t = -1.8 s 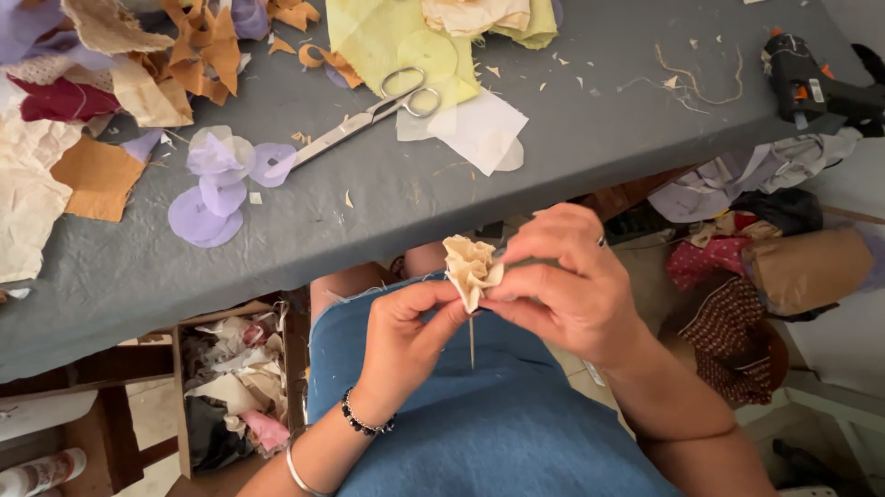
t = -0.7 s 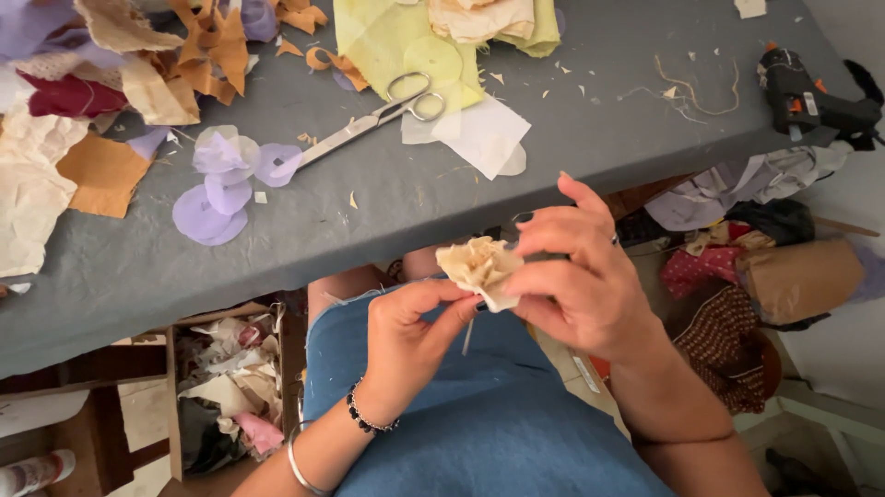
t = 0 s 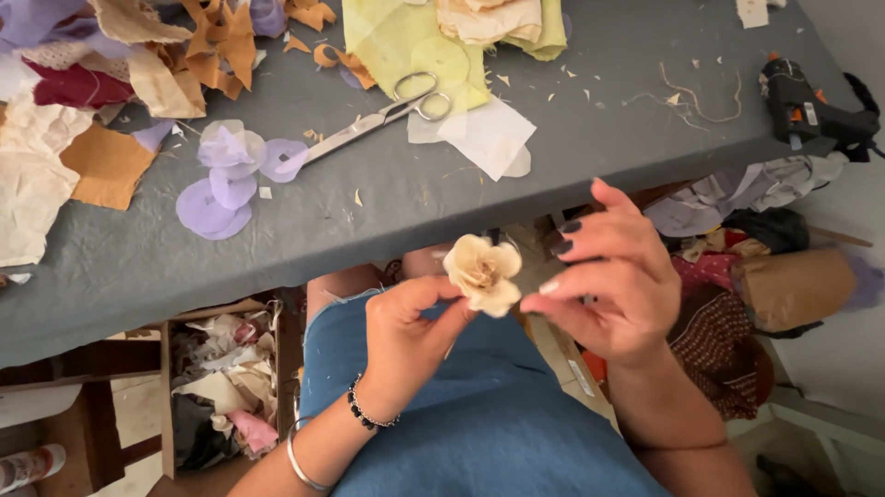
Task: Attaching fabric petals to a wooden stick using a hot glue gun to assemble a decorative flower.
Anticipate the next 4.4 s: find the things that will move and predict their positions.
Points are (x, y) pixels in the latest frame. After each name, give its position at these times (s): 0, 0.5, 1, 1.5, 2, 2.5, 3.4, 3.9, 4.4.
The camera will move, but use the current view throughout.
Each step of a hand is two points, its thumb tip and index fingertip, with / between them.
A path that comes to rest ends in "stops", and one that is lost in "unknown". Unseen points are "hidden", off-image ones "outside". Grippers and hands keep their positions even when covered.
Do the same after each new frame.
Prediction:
right hand: (528, 304)/(557, 284) (488, 330)/(516, 280) (496, 290)/(521, 277) (499, 292)/(527, 270) (509, 307)/(529, 303) (506, 289)/(536, 270) (516, 284)/(534, 276) (513, 288)/(533, 279) (535, 276)/(553, 264)

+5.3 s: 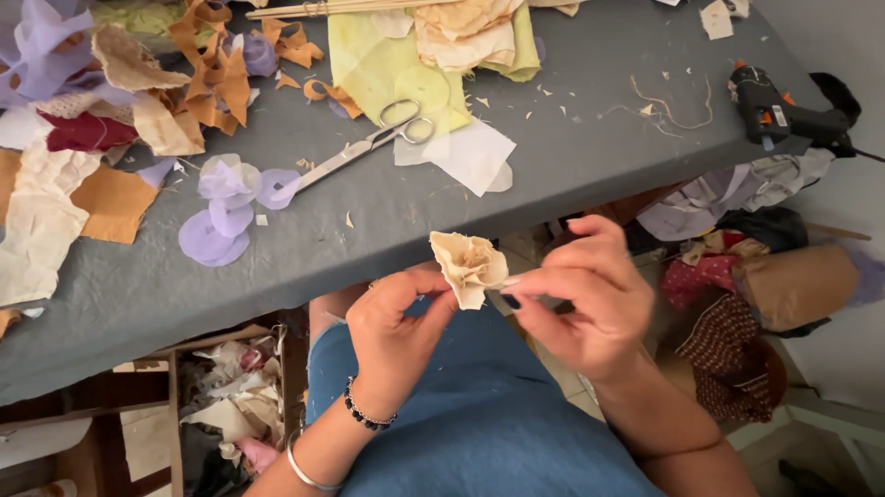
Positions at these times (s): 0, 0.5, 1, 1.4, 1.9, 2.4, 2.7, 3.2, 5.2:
cream fabric flower on wooden stick: (469, 266) (432, 281) (450, 322) (432, 295) (431, 300) (459, 297) (469, 321) (455, 315) (525, 176)
left hand: (468, 289)/(450, 285) (425, 298)/(402, 301) (423, 310)/(415, 327) (433, 315)/(407, 321) (449, 323)/(420, 329) (456, 320)/(443, 320) (449, 325)/(442, 333) (443, 323)/(426, 341) unknown
right hand: (507, 290)/(514, 286) (768, 213)/(736, 233) (549, 268)/(543, 274) (444, 322)/(468, 295) (441, 307)/(458, 316) (436, 355)/(443, 295) (442, 345)/(446, 317) (485, 378)/(484, 270) (441, 281)/(437, 275)

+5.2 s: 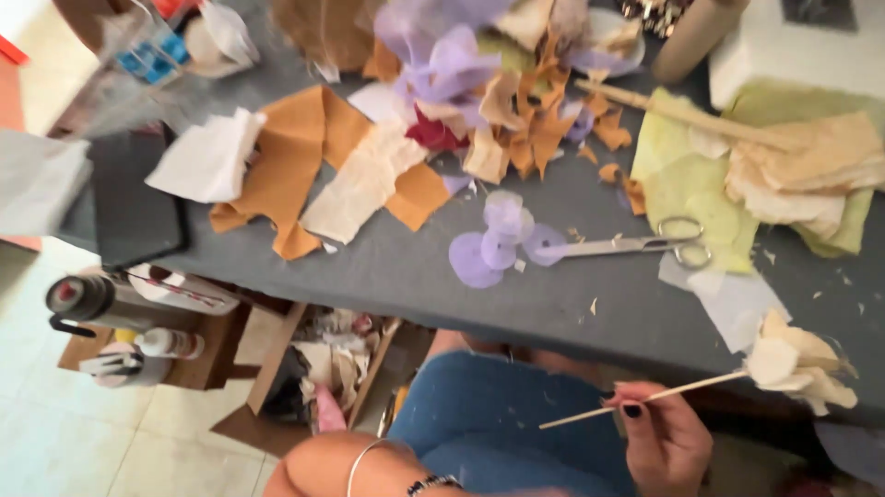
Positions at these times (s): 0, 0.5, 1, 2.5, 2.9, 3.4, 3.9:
cream fabric flower on wooden stick: (794, 363) (719, 377) (759, 375) outside outside outside outside
large sheer lavender fabric: (429, 17) (429, 17) (429, 17) (429, 17) (429, 17) (386, 18) hidden
bunch of lavender, red and beige fabric scraps: (445, 104) (445, 104) (445, 104) (426, 153) (542, 125) (519, 159) (519, 159)
large dotted beige-pink fabric: hidden (569, 19) (569, 19) (569, 19) (569, 19) (569, 19) (537, 10)
right hand: (630, 402)/(623, 391) (589, 402)/(583, 393) (617, 410)/(612, 400) (801, 64)/(792, 50) (804, 63)/(794, 49) (815, 54)/(801, 39) (806, 54)/(815, 39)

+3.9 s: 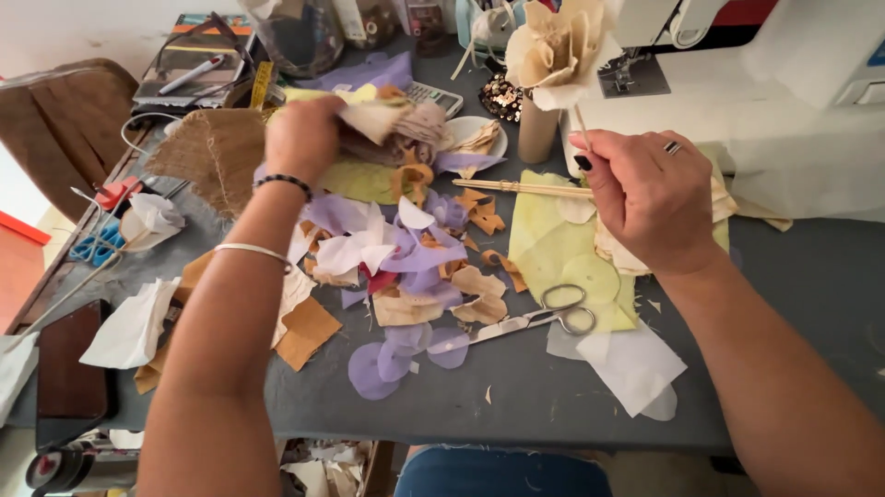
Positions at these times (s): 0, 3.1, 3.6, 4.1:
cream fabric flower on wooden stick: (557, 52) hidden hidden (598, 139)
large dotted beige-pink fabric: (415, 128) hidden hidden (348, 227)
right hand: (581, 151)/(587, 137) (599, 165)/(603, 168) unknown

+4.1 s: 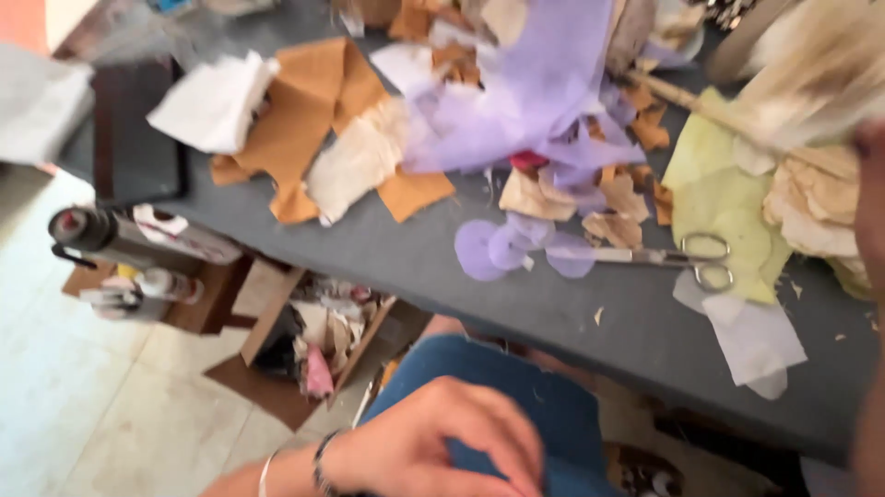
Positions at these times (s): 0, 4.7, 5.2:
cream fabric flower on wooden stick: (816, 69) (645, 239) (645, 239)
left hand: (514, 492)/(530, 491) outside unknown

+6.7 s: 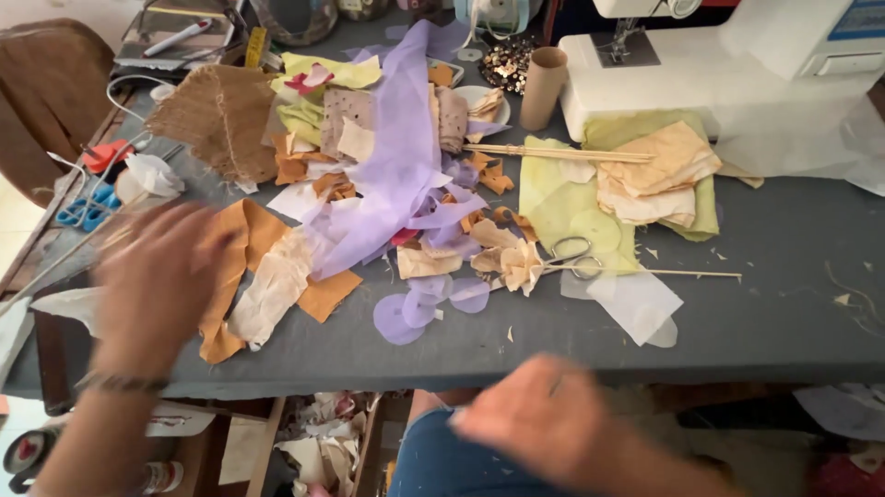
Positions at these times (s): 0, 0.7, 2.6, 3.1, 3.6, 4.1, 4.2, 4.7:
large sheer lavender fabric: (394, 159) (402, 140) (325, 213) (326, 124) stops
small pale pink dotted fabric scrap: hidden hidden hidden hidden hidden hidden (466, 203) (488, 161)
cream fabric strip: (355, 141) hidden (441, 76) (439, 145) stops
left hand: (240, 235)/(226, 213) (399, 119)/(406, 95) (418, 52)/(419, 65) (439, 240)/(412, 245) (430, 212)/(424, 211) (444, 224)/(435, 229) (446, 199)/(439, 200) (465, 136)/(475, 159)
right hand: (458, 433)/(455, 415) (548, 131)/(552, 128) (516, 193)/(533, 204) (512, 187)/(509, 188) (508, 177)/(506, 176) (507, 179)/(508, 178) (510, 165)/(506, 161) (494, 182)/(494, 148)

